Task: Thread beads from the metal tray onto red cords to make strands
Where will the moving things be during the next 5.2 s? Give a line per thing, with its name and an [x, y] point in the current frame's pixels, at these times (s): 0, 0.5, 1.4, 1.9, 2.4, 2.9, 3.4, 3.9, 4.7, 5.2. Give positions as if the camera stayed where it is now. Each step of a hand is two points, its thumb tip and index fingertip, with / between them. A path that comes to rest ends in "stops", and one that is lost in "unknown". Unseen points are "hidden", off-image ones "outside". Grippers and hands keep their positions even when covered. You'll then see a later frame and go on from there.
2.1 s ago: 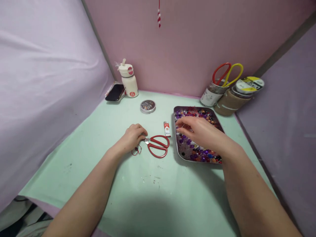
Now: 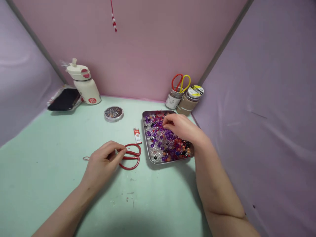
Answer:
red cord with beads: [116, 153] [114, 152] [115, 153] [115, 153] [115, 153] [113, 154] [113, 154] [104, 155] [101, 156] [104, 155]
small clear bead: hidden hidden hidden hidden hidden hidden hidden [126, 137] [116, 146] [117, 146]
left hand: [126, 150]/[126, 152] [125, 150]/[125, 151] [125, 150]/[125, 150] [125, 150]/[125, 151] [125, 149]/[125, 151] [123, 149]/[124, 151] [123, 150]/[124, 151] [117, 147]/[117, 149] [112, 149]/[113, 152] [113, 149]/[113, 151]
right hand: [167, 125]/[165, 128] [167, 133]/[163, 135] [156, 137]/[147, 136] [163, 148]/[159, 151] [155, 131]/[152, 134] [155, 132]/[153, 134] [154, 133]/[152, 136] [127, 138]/[127, 140] [118, 143]/[122, 146] [117, 144]/[121, 147]

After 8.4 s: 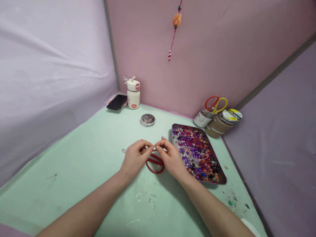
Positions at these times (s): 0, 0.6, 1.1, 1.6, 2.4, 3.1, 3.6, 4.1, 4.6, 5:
red cord with beads: [145, 150] [145, 150] [146, 149] [146, 149] [145, 149] [145, 149] [150, 148] [144, 157] [142, 158] [142, 159]
left hand: [152, 147]/[153, 149] [152, 148]/[153, 152] [152, 147]/[153, 150] [152, 148]/[153, 150] [151, 148]/[153, 150] [151, 147]/[153, 150] [153, 144]/[152, 143] [154, 147]/[151, 144] [153, 147]/[151, 147] [154, 148]/[152, 147]
right hand: [156, 145]/[155, 148] [157, 146]/[155, 150] [158, 146]/[156, 148] [157, 146]/[155, 148] [157, 146]/[155, 148] [157, 146]/[155, 149] [157, 147]/[154, 150] [157, 148]/[152, 148] [152, 151]/[151, 150] [151, 149]/[152, 151]

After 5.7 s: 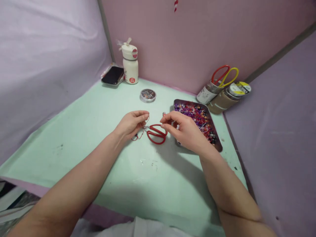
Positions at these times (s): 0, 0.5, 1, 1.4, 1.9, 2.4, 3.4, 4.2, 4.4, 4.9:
red cord with beads: [142, 130] [139, 132] [138, 132] [136, 137] [139, 134] [141, 134] stops
left hand: [152, 115]/[149, 115] [150, 116]/[147, 114] [149, 115]/[147, 114] [148, 117]/[147, 117] [148, 124]/[145, 122] [150, 126]/[146, 124] [144, 124]/[143, 121] [144, 123]/[143, 122] [144, 123]/[143, 122] [149, 124]/[149, 126]
right hand: [163, 125]/[161, 125] [143, 164]/[144, 164] [150, 164]/[143, 165] [156, 130]/[158, 128] [155, 123]/[158, 122] [152, 125]/[153, 121] [149, 127]/[147, 128] [148, 127]/[146, 128] [147, 127]/[146, 129] [149, 127]/[148, 129]

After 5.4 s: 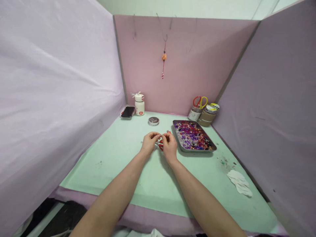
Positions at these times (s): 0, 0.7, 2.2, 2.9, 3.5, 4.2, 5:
left hand: [161, 135]/[160, 135] [156, 134]/[157, 135] [161, 136]/[159, 133] [157, 140]/[157, 141] [159, 141]/[159, 141] [161, 143]/[160, 143] [161, 138]/[160, 138]
right hand: [164, 136]/[163, 137] [162, 144]/[161, 146] [161, 136]/[161, 136] [170, 134]/[167, 132] [161, 139]/[159, 139] [165, 136]/[164, 137] [162, 138]/[162, 140]

